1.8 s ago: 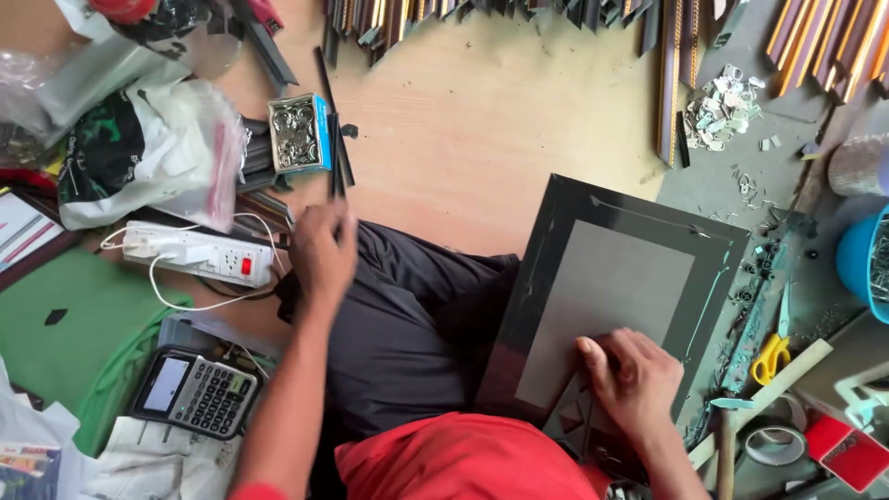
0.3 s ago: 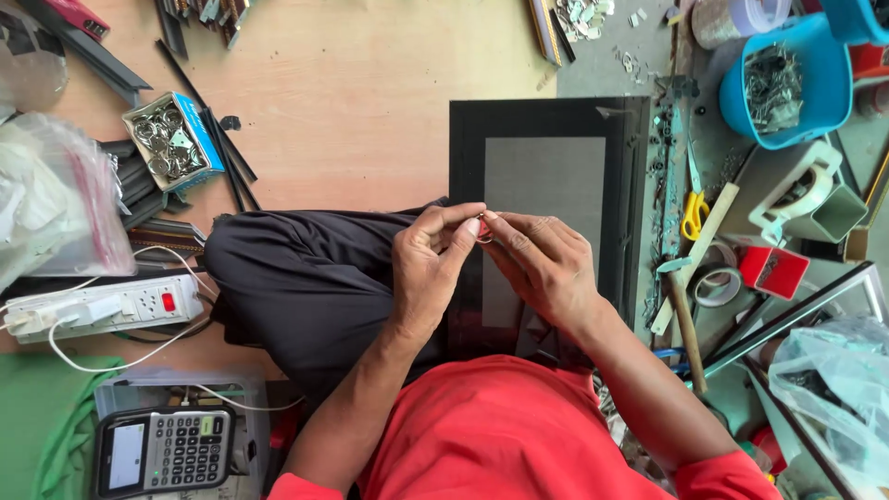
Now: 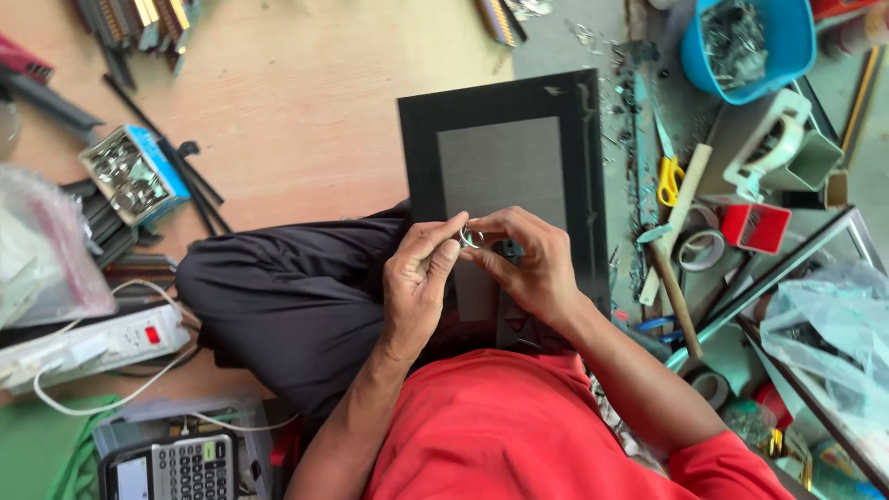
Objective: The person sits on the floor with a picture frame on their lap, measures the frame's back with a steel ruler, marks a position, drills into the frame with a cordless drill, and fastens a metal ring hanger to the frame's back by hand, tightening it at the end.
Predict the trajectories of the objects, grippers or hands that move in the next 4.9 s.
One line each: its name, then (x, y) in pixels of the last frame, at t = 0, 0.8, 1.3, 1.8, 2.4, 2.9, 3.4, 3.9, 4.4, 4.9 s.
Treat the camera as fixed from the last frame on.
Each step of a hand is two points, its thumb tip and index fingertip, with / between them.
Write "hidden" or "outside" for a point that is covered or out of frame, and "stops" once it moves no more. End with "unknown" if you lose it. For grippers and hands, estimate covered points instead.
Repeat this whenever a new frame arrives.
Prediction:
black picture frame: (503, 208) (503, 208) (489, 192) (468, 222) (481, 220) (478, 224) (471, 222) (459, 219) (461, 220) (452, 214)
metal ring hanger: (469, 237) (499, 234) (513, 200) (517, 216) stops
steel ruler: (675, 225) (675, 225) (675, 225) (675, 225) (674, 207) (671, 209) (635, 176) (542, 167) stops
left hand: (454, 242)/(464, 218) (499, 242)/(498, 230) (430, 132)/(419, 95) (433, 155)/(433, 115) (467, 167)/(452, 115) (467, 172)/(454, 116) (514, 163)/(519, 98) (528, 151)/(504, 99) (524, 150)/(499, 103) (536, 173)/(497, 98)
right hand: (465, 253)/(473, 227) (510, 232)/(506, 240) (518, 210)/(524, 204) (597, 207)/(600, 201) (660, 237)/(686, 234) (658, 230)/(668, 233) (655, 223)/(655, 202) (569, 235)/(572, 199) (568, 231)/(570, 194) (563, 227)/(577, 182)

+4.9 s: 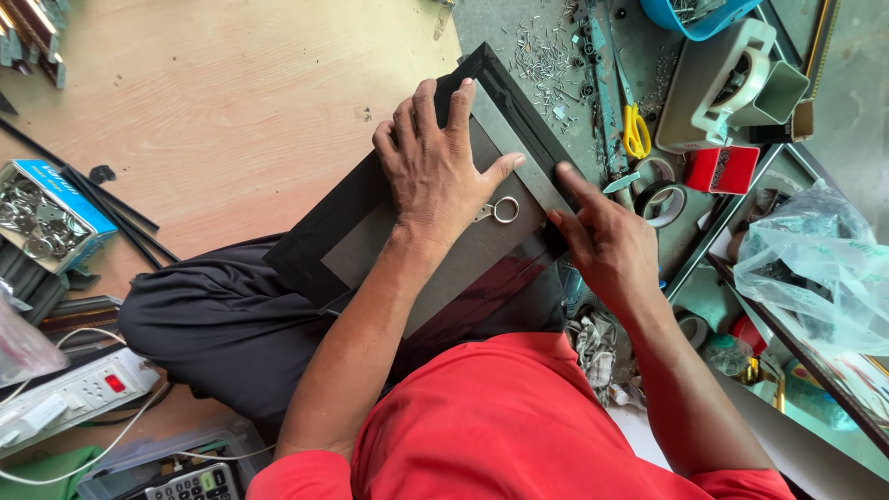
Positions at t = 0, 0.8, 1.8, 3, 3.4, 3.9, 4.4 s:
black picture frame: (433, 219) (412, 216) (408, 219) (429, 222) (464, 213) (463, 215) (516, 176)
metal ring hanger: (499, 210) (499, 210) (499, 210) (499, 210) (499, 210) (506, 192) (568, 90)
steel ruler: (525, 158) (522, 162) (537, 183) (554, 144) (680, 199) (664, 173) (664, 173)
left hand: (519, 161)/(467, 83) (500, 143)/(452, 83) (497, 139)/(446, 78) (506, 142)/(463, 77) (503, 144)/(450, 59) (492, 133)/(430, 86) (471, 73)/(423, 61)
right hand: (554, 218)/(565, 168) (535, 207)/(564, 197) (533, 148)/(529, 167) (604, 209)/(658, 189) (693, 252)/(721, 248) (493, 214)/(533, 203) (589, 106)/(590, 95)

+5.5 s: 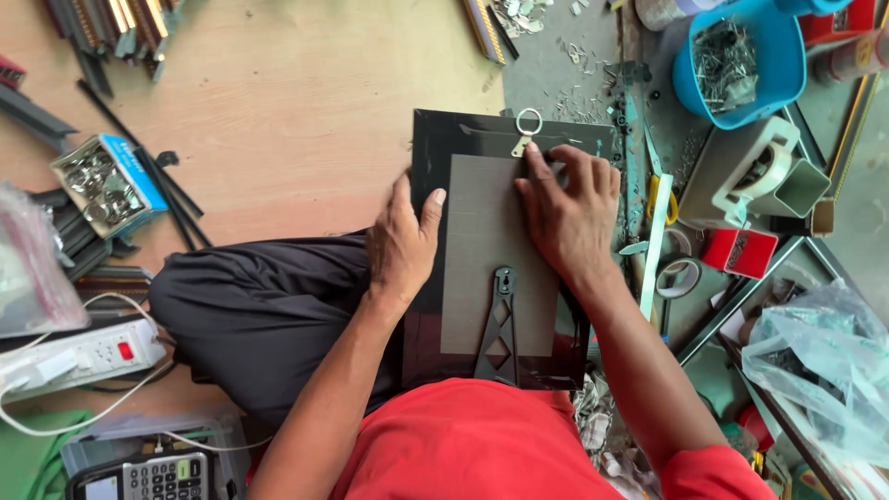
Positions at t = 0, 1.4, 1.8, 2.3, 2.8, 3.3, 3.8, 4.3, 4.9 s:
black picture frame: (500, 253) (437, 250) (444, 249) (431, 250) (470, 261) (489, 256) (480, 253) stops
metal ring hanger: (526, 131) (480, 127) (508, 130) (547, 134) (588, 138) (517, 147) (504, 143) (475, 125) (472, 124)
left hand: (441, 192)/(406, 168) (377, 182)/(355, 131) (383, 194)/(366, 128) (362, 196)/(326, 136) (422, 186)/(401, 116) (479, 176)/(464, 117) (473, 177)/(459, 118) (468, 167)/(459, 121) (471, 149)/(456, 120)
right hand: (524, 179)/(531, 145) (571, 160)/(567, 143) (470, 157)/(447, 132) (486, 141)/(485, 118) (609, 121)/(604, 129) (522, 165)/(523, 154) (516, 144)/(526, 120) (478, 132)/(484, 122) (485, 156)/(476, 133)

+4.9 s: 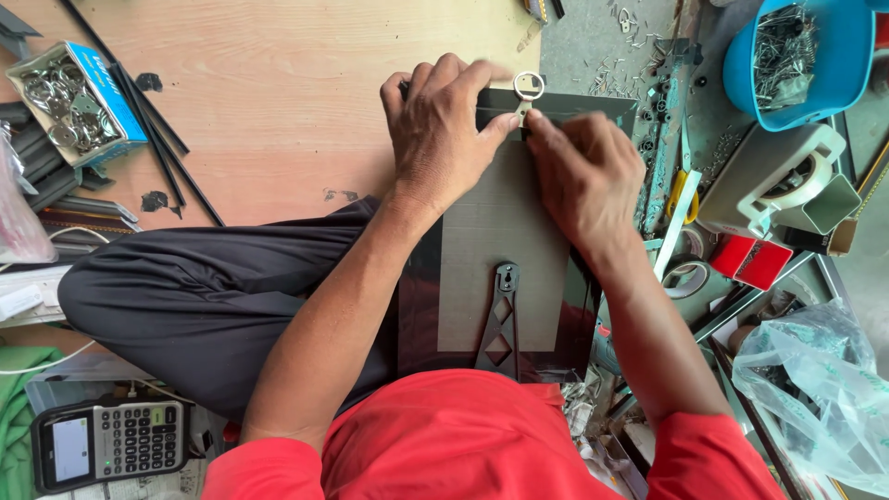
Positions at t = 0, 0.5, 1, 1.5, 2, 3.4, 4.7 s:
metal ring hanger: (526, 96) (524, 90) (525, 90) (525, 91) (530, 92) (535, 94) (545, 91)
left hand: (516, 122)/(504, 84) (516, 122)/(523, 87) (514, 121)/(525, 89) (514, 121)/(524, 90) (522, 121)/(523, 93) (520, 122)/(527, 94) (532, 118)/(537, 120)
right hand: (533, 136)/(530, 109) (533, 147)/(530, 114) (535, 147)/(531, 114) (534, 146)/(530, 115) (553, 156)/(553, 124) (710, 120)/(719, 95) (565, 112)/(563, 90)

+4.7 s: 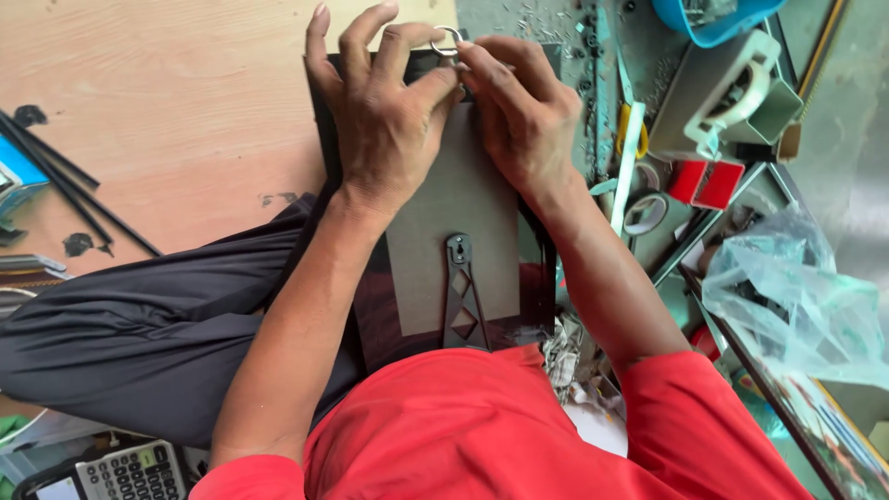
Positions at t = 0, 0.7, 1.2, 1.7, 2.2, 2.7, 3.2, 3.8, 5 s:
black picture frame: (447, 208) (441, 210) (439, 213) (437, 217) (429, 222) (429, 215) (447, 221) (441, 227) (444, 210)
metal ring hanger: (449, 49) (438, 41) (435, 42) (427, 46) (420, 52) (423, 40) (442, 62) (439, 57) (433, 53)
wooden-handled hammer: (606, 201) (606, 201) (606, 201) (622, 211) (559, 155) (733, 98) (610, 250) (621, 254) (621, 254)
left hand: (447, 80)/(450, 82) (461, 73)/(457, 73) (455, 68)/(449, 74) (451, 74)/(446, 68) (447, 78)/(443, 76) (453, 78)/(446, 78) (435, 62)/(431, 59) (436, 89)/(438, 56) (426, 86)/(428, 57)
right hand: (476, 68)/(465, 44) (621, 187)/(645, 176) (671, 216)/(691, 198) (630, 220)/(631, 208) (605, 150)/(603, 122) (671, 171)/(657, 186) (608, 267)/(628, 254) (438, 90)/(443, 62) (676, 138)/(734, 151)

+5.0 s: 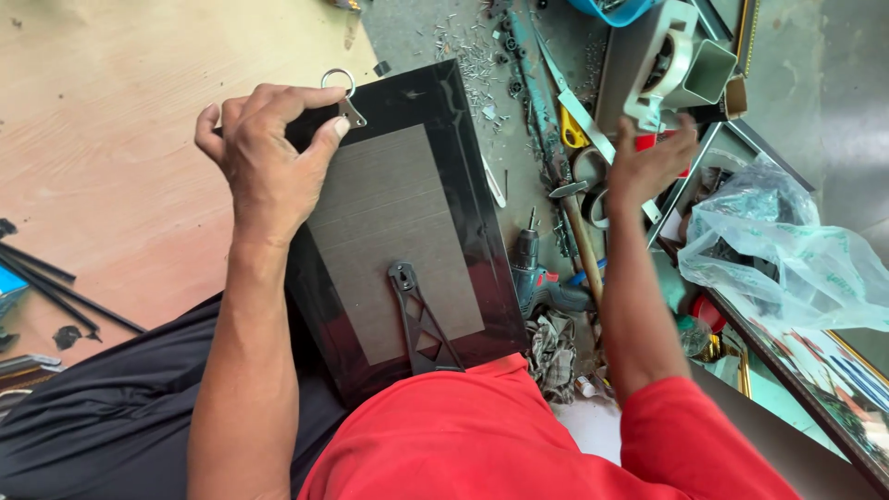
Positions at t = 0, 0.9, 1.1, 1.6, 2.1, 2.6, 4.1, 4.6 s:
metal ring hanger: (343, 97) (339, 95) (340, 96) (342, 100) (341, 102) (342, 95) (362, 100) (347, 104)
steel ruler: (603, 147) (603, 147) (603, 102) (602, 116) (601, 132) (599, 150) stops
yellow-handled scissors: (568, 114) (568, 114) (568, 114) (568, 114) (576, 92) (630, 236) (614, 259) hidden
grey tape dispenser: (660, 67) (697, 67) (696, 79) stops
right hand: (624, 119)/(683, 120) (638, 118)/(668, 113) (610, 134)/(622, 109) (616, 121)/(615, 114) (574, 121)/(595, 92) (626, 207)/(648, 195) (587, 80)/(585, 77) (372, 131)/(375, 125)

